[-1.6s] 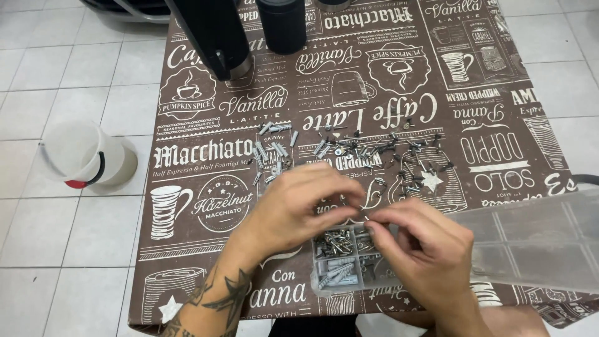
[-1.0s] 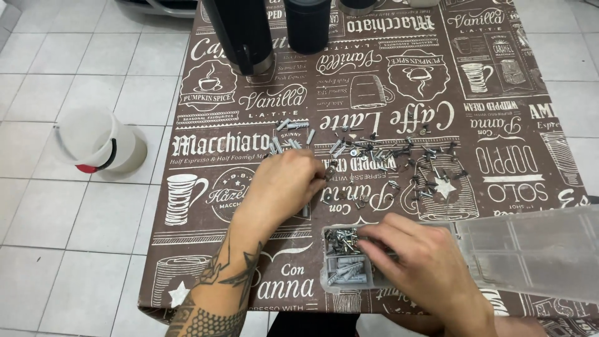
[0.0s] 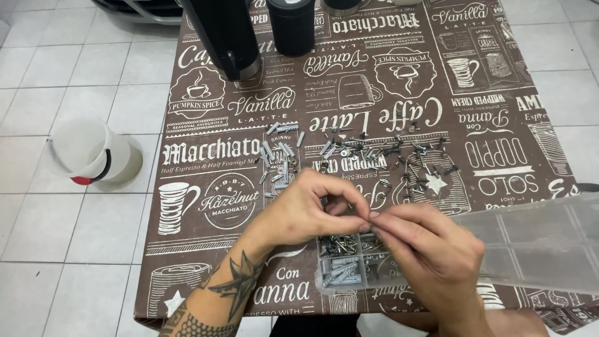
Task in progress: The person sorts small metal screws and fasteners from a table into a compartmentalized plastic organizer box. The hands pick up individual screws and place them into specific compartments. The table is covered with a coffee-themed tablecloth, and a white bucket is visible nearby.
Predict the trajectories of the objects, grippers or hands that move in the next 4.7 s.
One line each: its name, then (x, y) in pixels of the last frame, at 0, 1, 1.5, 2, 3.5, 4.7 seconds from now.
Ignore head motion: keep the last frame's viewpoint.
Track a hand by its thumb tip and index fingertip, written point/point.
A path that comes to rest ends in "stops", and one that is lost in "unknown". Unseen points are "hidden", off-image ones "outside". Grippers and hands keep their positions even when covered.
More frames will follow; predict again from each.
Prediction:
thin silver screw: (371, 222) (370, 226) (354, 236) hidden hidden hidden
left hand: (366, 228)/(368, 222) (361, 227)/(365, 207) (345, 181)/(348, 180) (307, 159)/(332, 147) (359, 177)/(370, 162) (383, 237)/(388, 230)
right hand: (375, 227)/(373, 216) (371, 233)/(379, 222) (351, 243)/(357, 238) (360, 238)/(360, 227) (385, 212)/(384, 183) (409, 220)/(404, 211)

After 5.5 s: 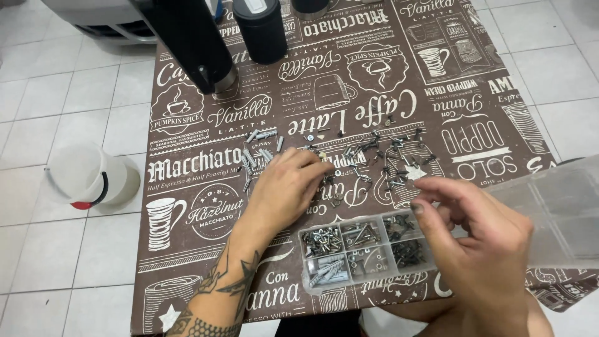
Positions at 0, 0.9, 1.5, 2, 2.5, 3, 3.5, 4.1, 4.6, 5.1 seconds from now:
small metal screw: hidden hidden (357, 211) (324, 248) hidden hidden hidden hidden hidden hidden
wide-headed silver screw: hidden hidden hidden hidden hidden hidden hidden (362, 208) (364, 212) (350, 223)
left hand: (324, 180)/(332, 168) (344, 189)/(349, 177) (358, 222)/(357, 201) (322, 254)/(321, 250) (313, 247)/(296, 229) (310, 179)/(349, 170) (341, 182)/(346, 177) (353, 208)/(361, 193) (358, 220)/(357, 209) (322, 189)/(323, 179)
right hand: (416, 200)/(420, 186) (369, 204)/(366, 191) (361, 215)/(354, 197) (356, 221)/(351, 209) (369, 218)/(363, 202) (381, 208)/(378, 192) (366, 211)/(362, 190) (361, 214)/(358, 204) (369, 212)/(362, 208) (355, 228)/(352, 219)

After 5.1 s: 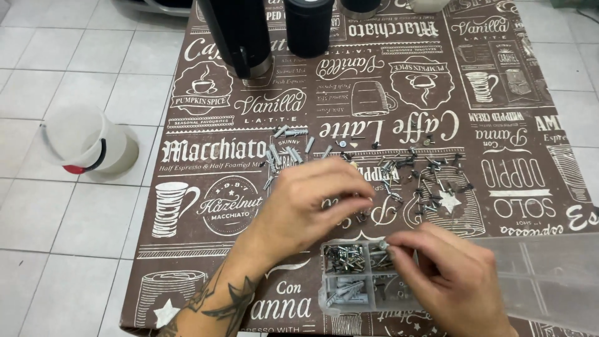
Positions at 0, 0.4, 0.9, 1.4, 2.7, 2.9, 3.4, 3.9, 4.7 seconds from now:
small silver fastener: hidden hidden (391, 231) (417, 252) (469, 310) hidden hidden hidden hidden
left hand: (370, 207)/(373, 196) (374, 201)/(378, 188) (401, 239)/(410, 217) (400, 253)/(413, 231) (376, 194)/(391, 183) (367, 196)/(387, 179) (380, 200)/(392, 202) (396, 199)/(405, 195) (432, 225)/(440, 209)
right hand: (390, 252)/(389, 241) (340, 272)/(339, 261) (401, 242)/(390, 224) (411, 245)/(400, 234) (469, 324)/(462, 297) outside/(423, 312) (385, 335)/(385, 305) (420, 308)/(415, 276) (444, 230)/(446, 217)

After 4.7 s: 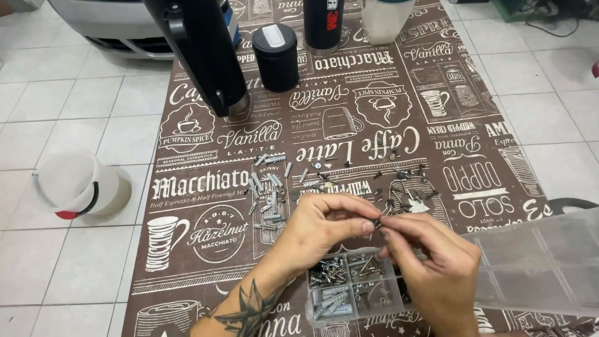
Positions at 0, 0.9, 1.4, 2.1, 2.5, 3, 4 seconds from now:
black round-headed screw: (376, 224) (371, 222) (382, 243) (387, 244) (390, 249) (433, 291) hidden
left hand: (372, 228)/(377, 215) (368, 229)/(373, 216) (375, 247)/(386, 236) (385, 254)/(386, 229) (387, 254)/(392, 234) (384, 249)/(391, 232) (394, 268)/(402, 246)
right hand: (383, 231)/(383, 221) (436, 215)/(424, 216) (450, 262)/(453, 265) (388, 260)/(395, 235) (389, 258)/(396, 237) (442, 304)/(438, 277) (409, 266)/(409, 256)

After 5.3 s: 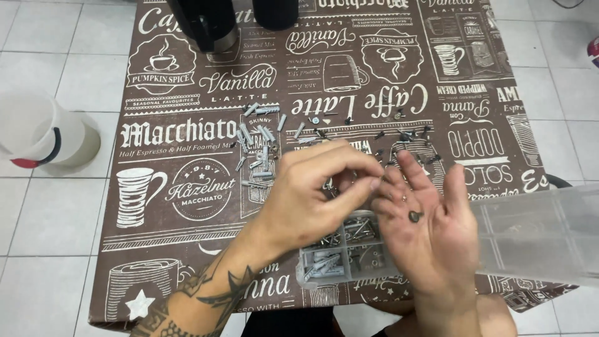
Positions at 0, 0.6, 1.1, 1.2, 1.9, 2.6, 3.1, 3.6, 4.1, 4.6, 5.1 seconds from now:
dark wide-headed screw: (415, 216) (412, 212) (408, 222) (405, 222) (412, 248) hidden hidden hidden hidden hidden hidden
short silver screw: hidden hidden hidden hidden hidden hidden (416, 204) (405, 207) (394, 210) (402, 219) (338, 233)
left hand: (376, 183)/(382, 175) (401, 209)/(401, 208) (398, 224)/(400, 223) (397, 223)/(397, 221) (402, 249)/(405, 245) (399, 217)/(402, 215) (401, 209)/(399, 203) (398, 218)/(400, 212) (387, 205)/(392, 205) (397, 221)/(397, 225) (315, 119)/(319, 130)
right hand: (460, 165)/(406, 160) (468, 170)/(390, 144) (458, 176)/(417, 171) (430, 213)/(432, 203) (421, 245)/(421, 240) (485, 256)/(453, 247) (508, 183)/(414, 141) (472, 210)/(400, 148) (387, 216)/(406, 202) (402, 221)/(409, 209) (336, 238)/(341, 233)

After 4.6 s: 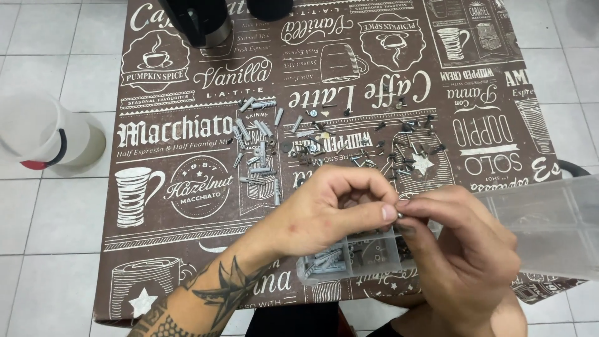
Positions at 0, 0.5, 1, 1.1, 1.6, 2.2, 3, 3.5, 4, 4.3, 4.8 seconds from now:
short silver screw: (400, 214) (336, 228) hidden hidden hidden hidden hidden hidden hidden hidden hidden
silver pan-head screw: hidden hidden hidden hidden hidden (377, 181) (375, 210) hidden hidden hidden hidden
silver round-headed screw: hidden hidden hidden hidden hidden hidden hidden hidden (370, 167) (391, 207) (415, 214)
left hand: (394, 217)/(394, 220) (306, 111)/(311, 123) (307, 131)/(316, 124) (320, 151)/(329, 140) (310, 163)/(327, 156) (372, 185)/(381, 176) (365, 177)/(377, 160) (363, 167)/(370, 156) (362, 172)/(360, 157) (384, 206)/(386, 187) (381, 194)/(388, 174)
right hand: (400, 216)/(407, 203) (335, 234)/(340, 229) (346, 230)/(345, 217) (349, 228)/(348, 215) (352, 222)/(353, 208) (380, 193)/(380, 182) (370, 211)/(376, 204) (338, 237)/(336, 229) (382, 200)/(393, 183) (390, 207)/(401, 192) (414, 220)/(420, 208)

